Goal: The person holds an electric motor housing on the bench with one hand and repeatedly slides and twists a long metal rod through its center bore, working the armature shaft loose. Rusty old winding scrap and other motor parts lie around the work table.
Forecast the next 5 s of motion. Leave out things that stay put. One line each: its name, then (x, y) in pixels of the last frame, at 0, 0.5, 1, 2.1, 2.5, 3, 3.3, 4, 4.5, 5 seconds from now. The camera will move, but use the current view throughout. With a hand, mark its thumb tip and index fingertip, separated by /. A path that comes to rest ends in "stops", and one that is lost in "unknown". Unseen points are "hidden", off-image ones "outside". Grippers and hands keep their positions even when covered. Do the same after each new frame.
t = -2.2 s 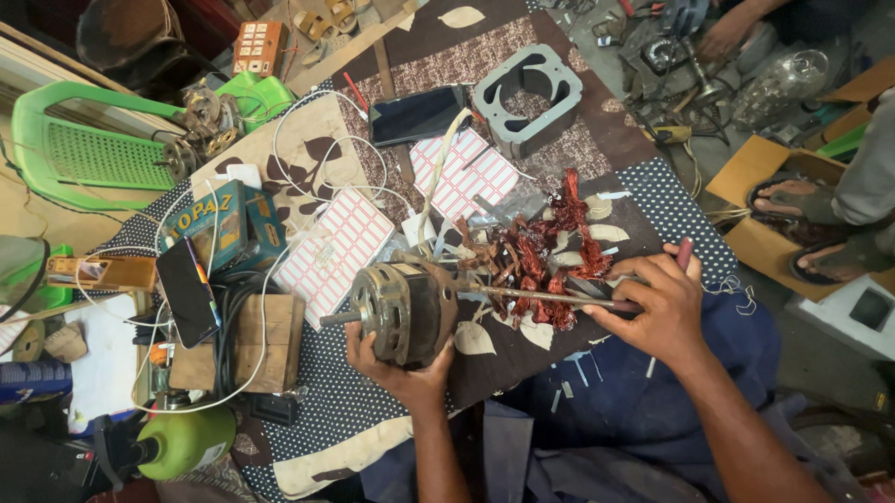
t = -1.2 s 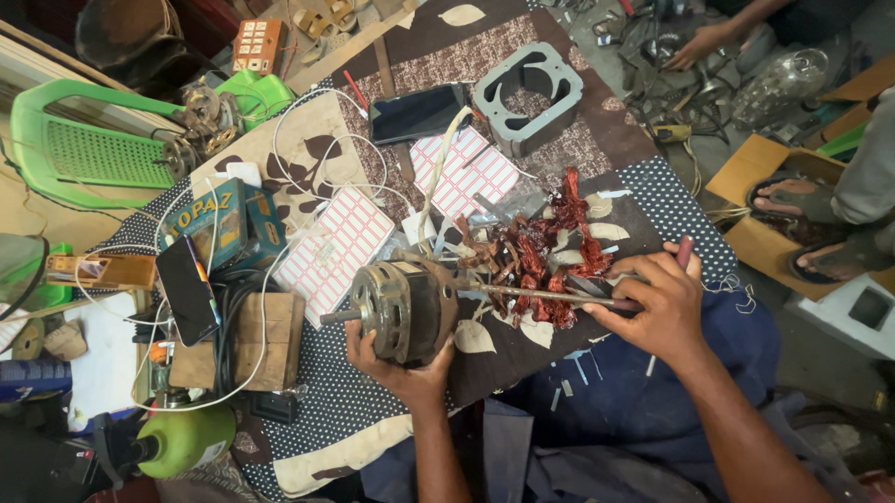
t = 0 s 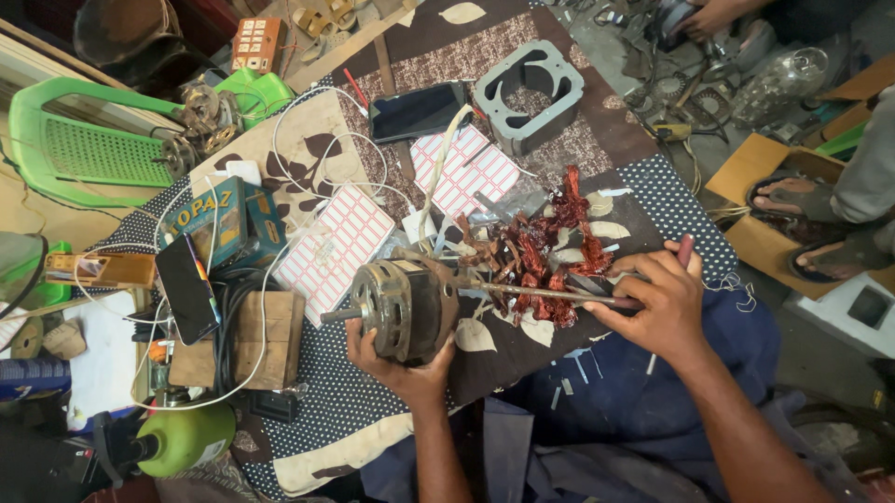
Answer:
electric motor with cable: (404, 309) (405, 309) (425, 306) (396, 304) (398, 305) (396, 305) (368, 305) (396, 306) stops
long metal rod screwdriver with dark handle: (558, 293) (560, 294) (591, 290) (555, 306) (548, 309) (547, 298) stops
smaller screwdriver with red handle: (674, 291) (676, 292) (725, 284) (682, 303) (675, 305) stops
left hand: (450, 330)/(373, 329) (449, 331)/(373, 330) (469, 336)/(405, 331) (438, 330)/(362, 322) (437, 330)/(363, 323) (430, 338)/(356, 319) (381, 340)/(327, 323) (428, 338)/(354, 316) (440, 350)/(368, 317) (435, 348)/(366, 315)
right hand: (591, 305)/(627, 304) (594, 307)/(626, 303) (634, 303)/(669, 302) (602, 323)/(629, 317) (596, 322)/(622, 320) (593, 313)/(622, 313) (587, 314)/(615, 312) (586, 317)/(615, 308) (593, 317)/(622, 312) (591, 320)/(623, 316)

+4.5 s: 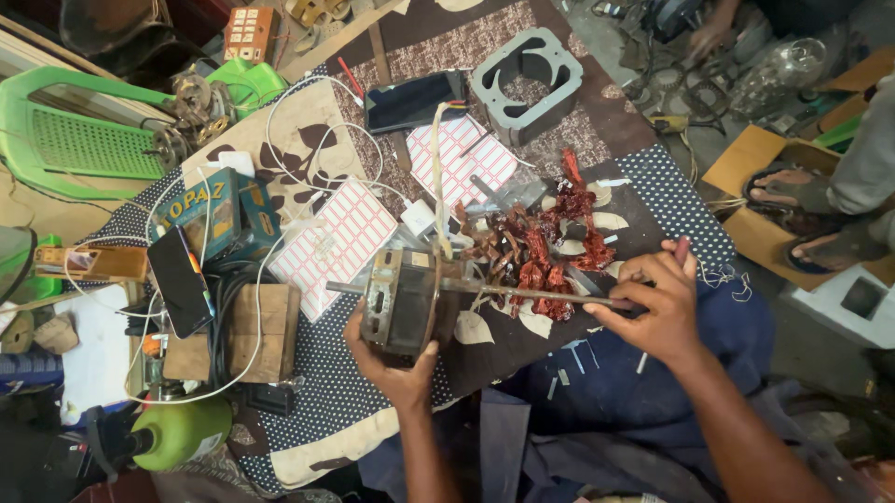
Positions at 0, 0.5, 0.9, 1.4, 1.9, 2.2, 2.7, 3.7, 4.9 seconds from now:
long metal rod screwdriver with dark handle: (540, 295) (540, 294) (537, 291) (552, 307) (548, 304) (536, 304) (537, 302) (523, 331) (518, 330)
smaller screwdriver with red handle: (667, 291) (668, 292) (661, 286) (687, 286) (683, 282) (672, 281) (672, 282) (652, 298) (646, 299)
left hand: (437, 343)/(365, 310) (433, 340)/(362, 308) (433, 333)/(356, 309) (428, 321)/(356, 319) (424, 319)/(352, 321) (416, 322)/(347, 321) (414, 329)/(349, 322) (374, 342)/(353, 322) (374, 337)/(356, 320)
right hand: (590, 309)/(619, 304) (588, 312)/(620, 308) (582, 306)/(611, 301) (609, 314)/(645, 308) (601, 309)/(636, 303) (589, 309)/(623, 302) (589, 306)/(622, 300) (576, 331)/(609, 324) (570, 336)/(595, 322)

